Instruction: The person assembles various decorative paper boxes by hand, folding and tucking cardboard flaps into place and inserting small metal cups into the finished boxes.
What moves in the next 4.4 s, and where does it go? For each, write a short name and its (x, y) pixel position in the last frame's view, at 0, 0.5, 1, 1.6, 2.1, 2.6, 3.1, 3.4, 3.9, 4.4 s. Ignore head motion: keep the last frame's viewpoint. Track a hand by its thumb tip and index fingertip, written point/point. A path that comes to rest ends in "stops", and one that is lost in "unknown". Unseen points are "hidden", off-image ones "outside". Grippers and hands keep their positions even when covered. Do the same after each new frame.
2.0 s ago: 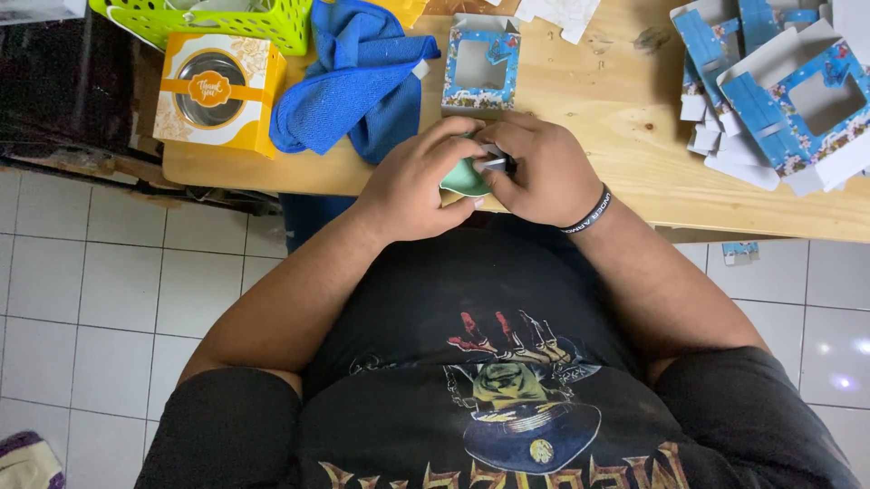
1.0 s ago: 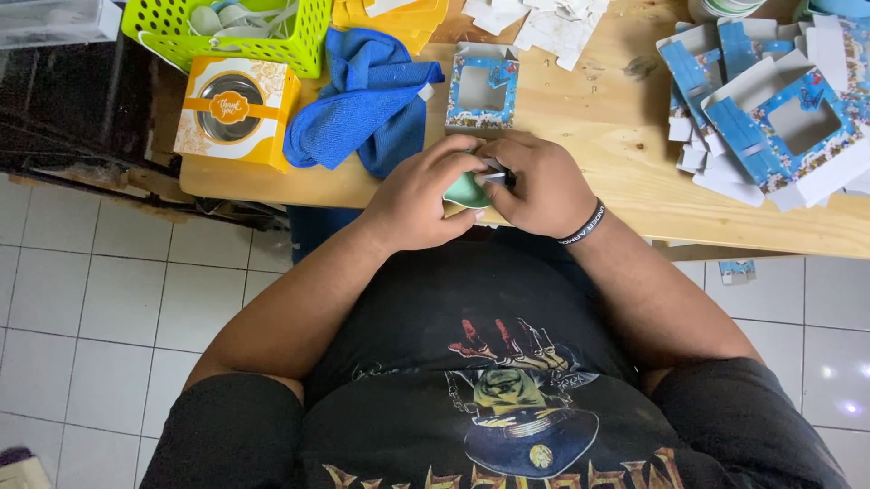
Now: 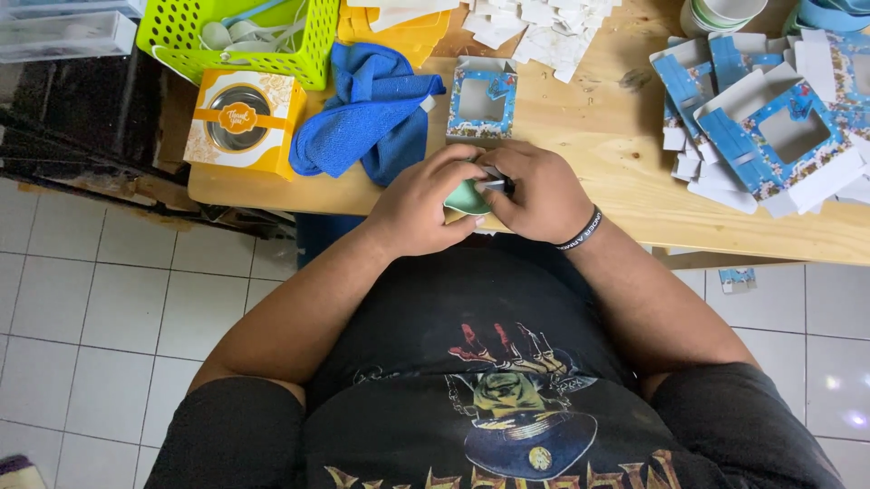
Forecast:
small mint-green dish: (468, 196) (467, 195) (467, 196) (468, 195) (467, 196) (467, 195) (467, 178) (464, 178) (466, 178) (470, 182)
small black metal snips: (499, 181) (498, 180) (499, 180) (498, 180) (498, 180) (498, 180) (505, 170) (501, 168) (507, 168) (503, 161)
left hand: (477, 212)/(483, 174) (479, 214)/(482, 176) (481, 214)/(483, 176) (480, 214)/(484, 174) (481, 213)/(483, 175) (480, 212)/(481, 175) (475, 200)/(472, 159) (474, 198)/(470, 160) (478, 198)/(470, 157) (481, 198)/(481, 155)
right hand: (485, 191)/(479, 165) (486, 189)/(478, 165) (488, 191)/(480, 167) (486, 189)/(477, 164) (486, 188)/(478, 164) (486, 189)/(478, 164) (491, 168)/(474, 147) (484, 170)/(474, 150) (491, 166)/(483, 154) (499, 166)/(496, 167)

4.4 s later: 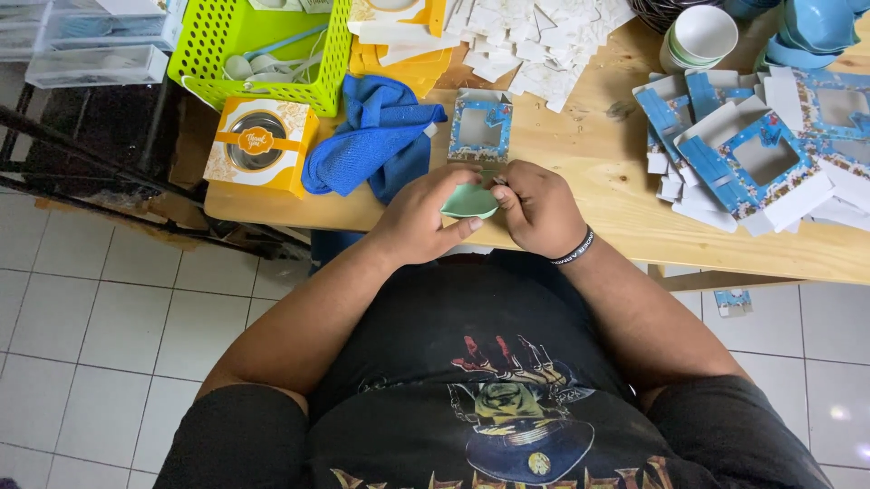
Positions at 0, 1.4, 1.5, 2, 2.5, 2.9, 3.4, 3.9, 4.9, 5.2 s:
small mint-green dish: (470, 200) (466, 185) (466, 184) (469, 187) (468, 182) (471, 189) (501, 108) (518, 97) (554, 85) (561, 78)
small blue patterned window box: (481, 126) (481, 126) (481, 126) (481, 126) (481, 126) (481, 126) (472, 129) (466, 123) (464, 130) (469, 132)
small black metal snips: (500, 181) (498, 187) (501, 186) (500, 195) (530, 162) (562, 180) stops
left hand: (480, 215)/(481, 175) (468, 202)/(463, 164) (470, 202)/(463, 166) (470, 207)/(465, 168) (466, 209)/(459, 167) (475, 213)/(468, 170) (457, 127)/(439, 77) (466, 143)/(451, 83) (449, 149)/(452, 102) (457, 151)/(458, 99)
right hand: (497, 186)/(494, 187) (497, 188)/(488, 188) (495, 189)/(488, 181) (491, 195)/(491, 193) (530, 167)/(536, 144) (474, 215)/(477, 165) (486, 137)/(504, 101) (488, 119)/(511, 97) (525, 108)/(532, 88) (534, 104)/(539, 93)

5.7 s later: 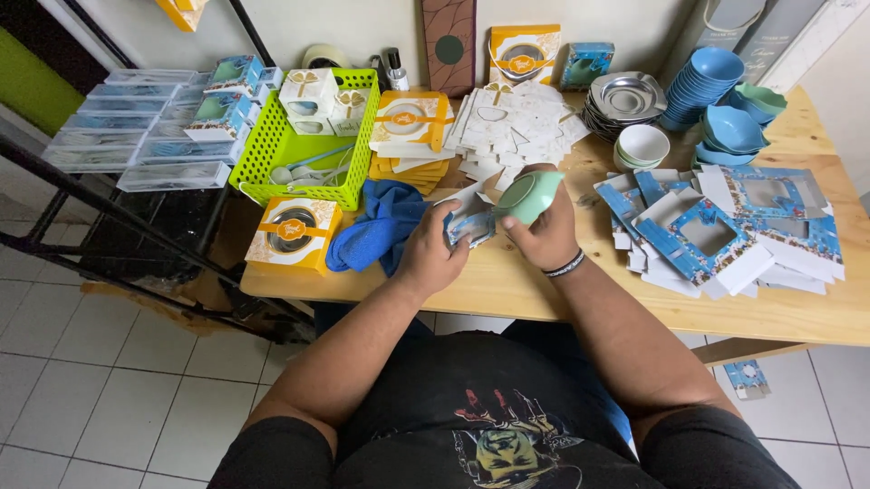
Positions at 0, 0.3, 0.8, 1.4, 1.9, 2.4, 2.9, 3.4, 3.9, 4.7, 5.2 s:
small mint-green dish: (529, 196) (498, 222) (533, 192) (508, 203) (492, 204) (480, 210) (472, 225) (473, 228) (470, 235) stops
right hand: (502, 215)/(519, 182) (465, 252)/(493, 198) (499, 198)/(529, 175) (477, 214)/(498, 195) (479, 218)/(499, 213) (502, 211)/(496, 213) (483, 216)/(472, 211) (481, 222)/(473, 199) (486, 218)/(493, 197) (485, 211)/(482, 205) (480, 211)/(478, 210)

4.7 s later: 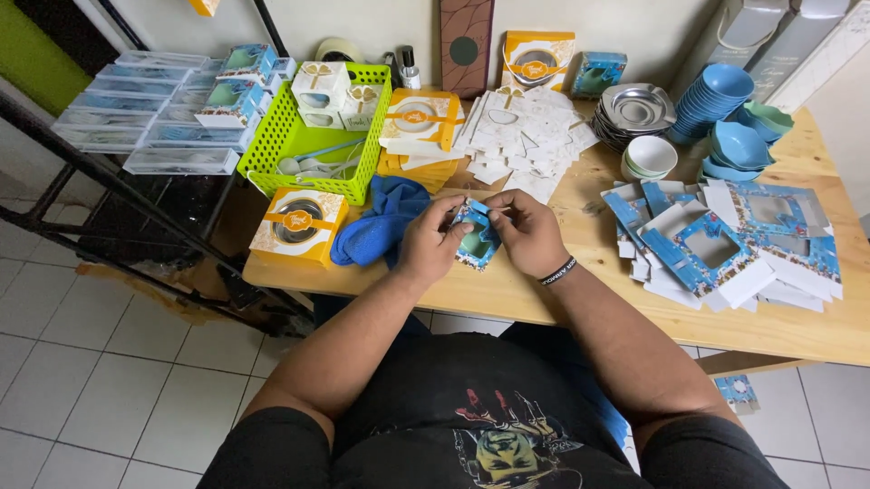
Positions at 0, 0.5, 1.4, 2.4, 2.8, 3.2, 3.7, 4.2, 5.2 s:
small mint-green dish: (473, 240) (473, 241) (480, 241) (472, 232) (474, 235) (487, 221) (487, 212) (447, 176) hidden
small blue patterned window box: (474, 235) (475, 237) (484, 238) (475, 230) (474, 234) (488, 221) (490, 212) (455, 174) (230, 72)
left hand: (469, 222)/(462, 198) (472, 221)/(465, 196) (502, 266)/(474, 190) (492, 250)/(464, 188) (461, 217)/(463, 198) (486, 241)/(462, 192) (503, 252)/(477, 194) (465, 210)/(436, 151) (251, 87)/(202, 78)
right hand: (493, 213)/(490, 207) (489, 212)/(487, 211) (491, 216)/(491, 212) (492, 221)/(480, 209) (491, 212)/(484, 205) (508, 200)/(504, 193) (511, 199)/(515, 189) (530, 187)/(522, 182) (503, 209)/(499, 209)

